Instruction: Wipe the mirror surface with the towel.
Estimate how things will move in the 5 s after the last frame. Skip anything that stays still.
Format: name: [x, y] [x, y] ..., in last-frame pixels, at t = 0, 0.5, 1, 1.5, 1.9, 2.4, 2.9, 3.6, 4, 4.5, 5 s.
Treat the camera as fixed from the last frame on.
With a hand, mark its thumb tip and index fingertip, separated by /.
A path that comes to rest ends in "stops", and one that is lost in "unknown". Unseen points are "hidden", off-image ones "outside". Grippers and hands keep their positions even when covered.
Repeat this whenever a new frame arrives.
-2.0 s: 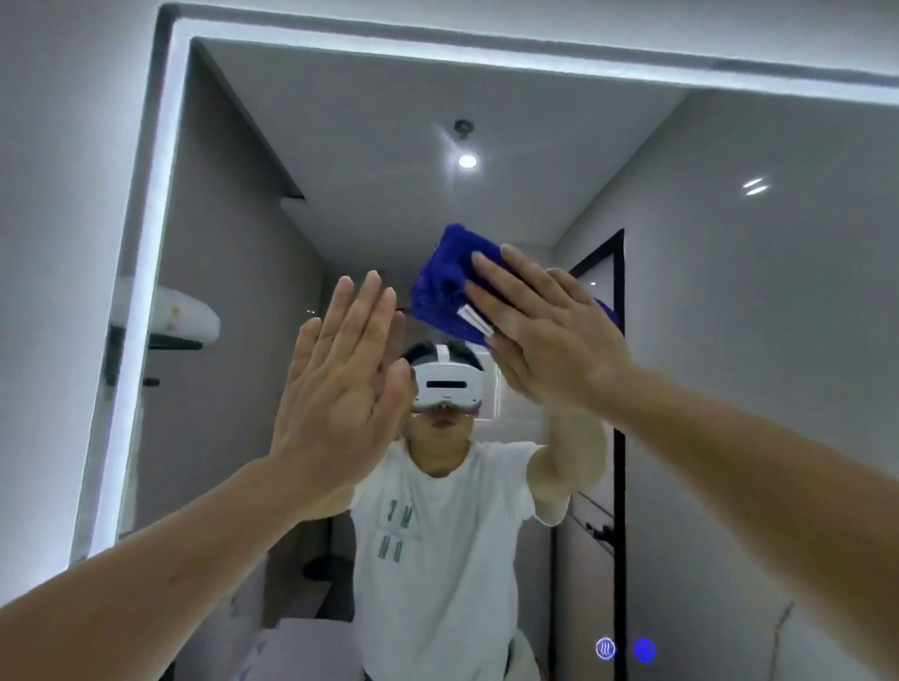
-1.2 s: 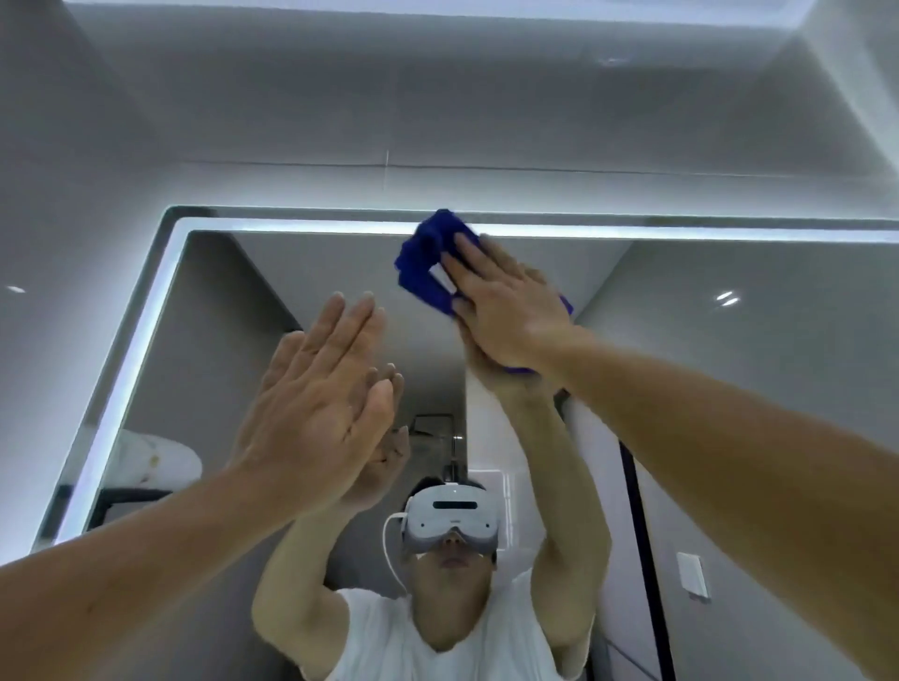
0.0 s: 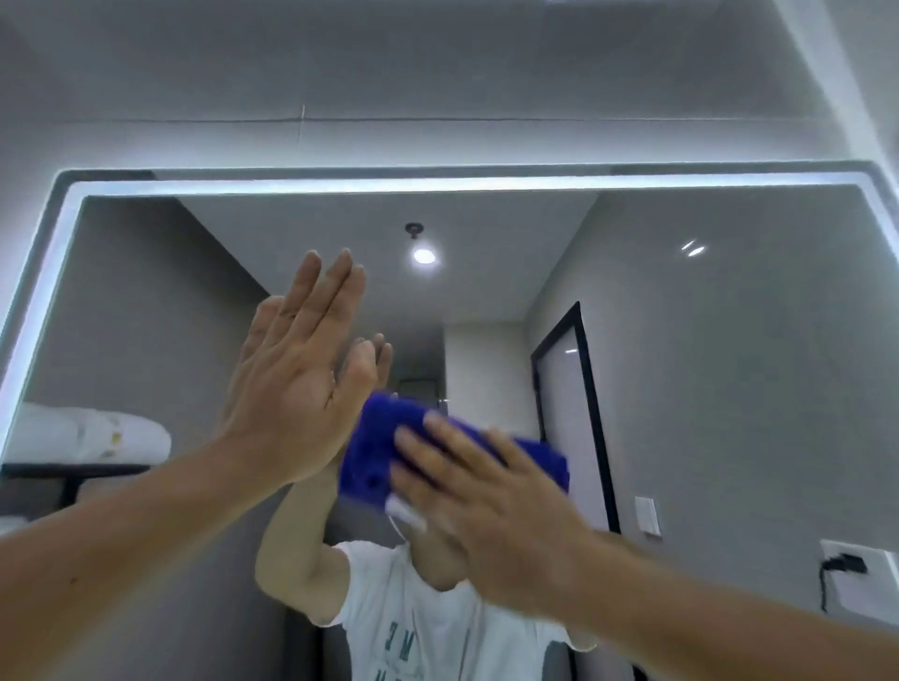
blue folded towel: [438, 461] [536, 274] outside [464, 569] outside outside outside outside outside outside [649, 542]
left hand: [366, 342]/[356, 262] [404, 439]/[382, 354] [398, 529]/[379, 438] [370, 553]/[348, 450] [332, 557]/[318, 459] [353, 660]/[338, 560] outside/[383, 587] outside/[418, 612] outside/[442, 607] outside/[498, 579] [507, 618]/[458, 511]
right hand: [451, 537]/[395, 469] [522, 296]/[518, 244] outside [455, 643]/[415, 563] outside outside outside outside outside outside [644, 583]/[606, 531]

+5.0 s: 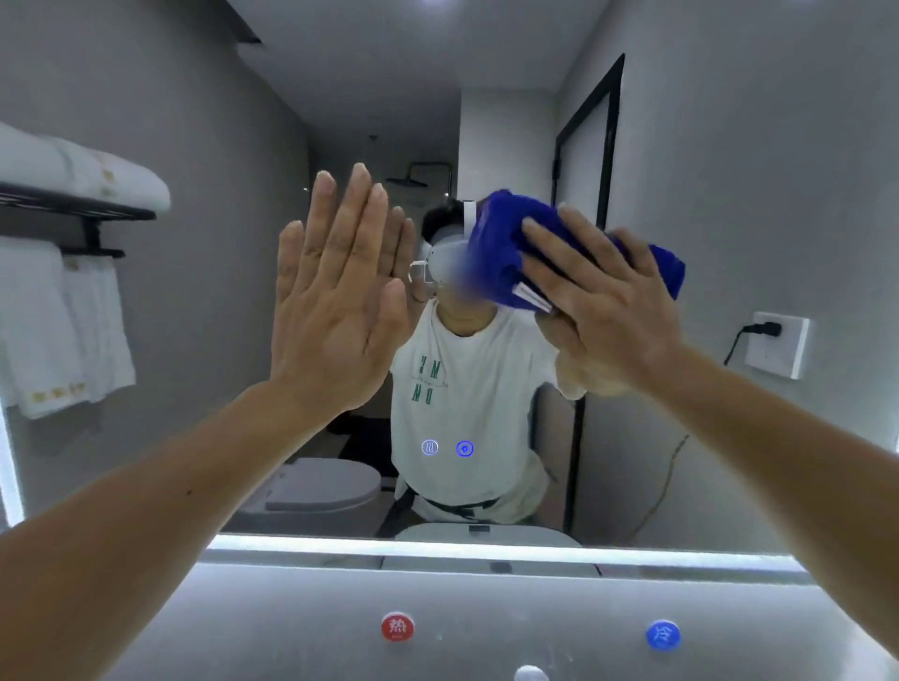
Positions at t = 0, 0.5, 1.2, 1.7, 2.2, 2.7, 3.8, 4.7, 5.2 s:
blue folded towel: [562, 260] [538, 322] [509, 162] outside outside [566, 159] [618, 393] [611, 488] [675, 306]
left hand: [392, 273]/[363, 192] [396, 237]/[376, 147] [388, 65]/outside outside outside outside [540, 84]/outside [569, 272]/[554, 201] [555, 281]/[537, 212]
right hand: [550, 295]/[524, 246] [535, 355]/[486, 317] [512, 207]/[469, 154] outside outside [590, 200]/[534, 172] [632, 425]/[587, 403] [645, 533]/[582, 495] [655, 356]/[656, 302]

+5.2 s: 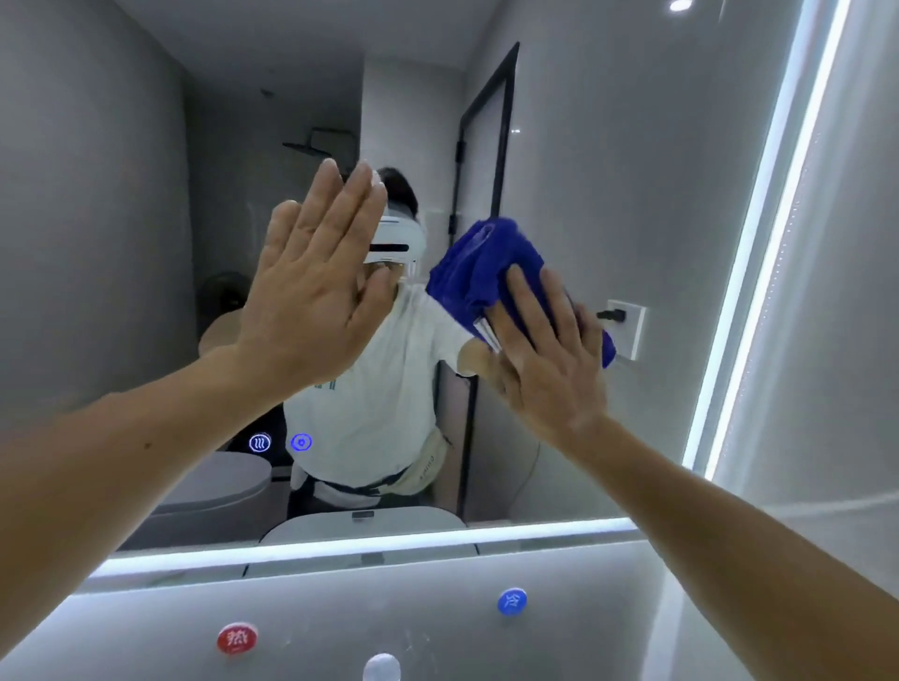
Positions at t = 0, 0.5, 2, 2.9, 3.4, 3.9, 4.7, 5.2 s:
blue folded towel: [517, 292] [545, 470] outside outside outside outside [754, 165] [711, 336]
left hand: [382, 259]/[368, 183] [478, 335]/[478, 258] [592, 25]/outside outside outside [662, 5]/outside [682, 209]/[685, 131] [660, 351]/[661, 281]
right hand: [502, 341]/[497, 287] [577, 476]/[524, 480] outside outside outside outside [727, 179]/[768, 127] [693, 346]/[712, 310]

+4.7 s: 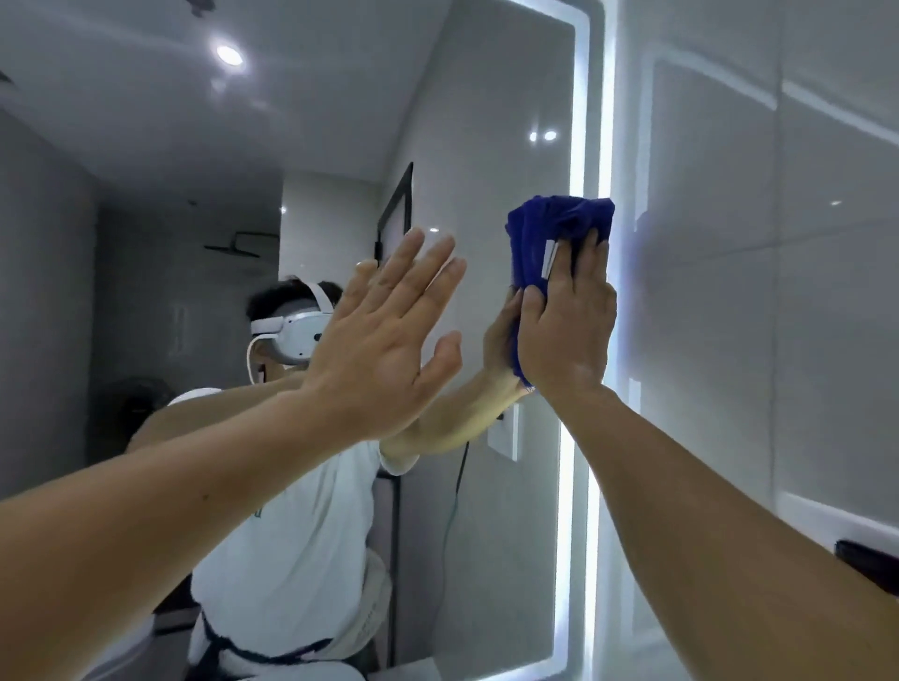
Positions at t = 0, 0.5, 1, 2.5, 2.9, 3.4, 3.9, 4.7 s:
blue folded towel: [559, 274] [552, 443] [530, 602] outside outside outside outside hidden
left hand: [457, 328]/[458, 251] [472, 478]/[472, 395] [399, 595]/[400, 504] outside outside unknown
right hand: [538, 287]/[565, 241] [533, 456]/[551, 414] [505, 636]/[524, 593] outside outside outside outside unknown

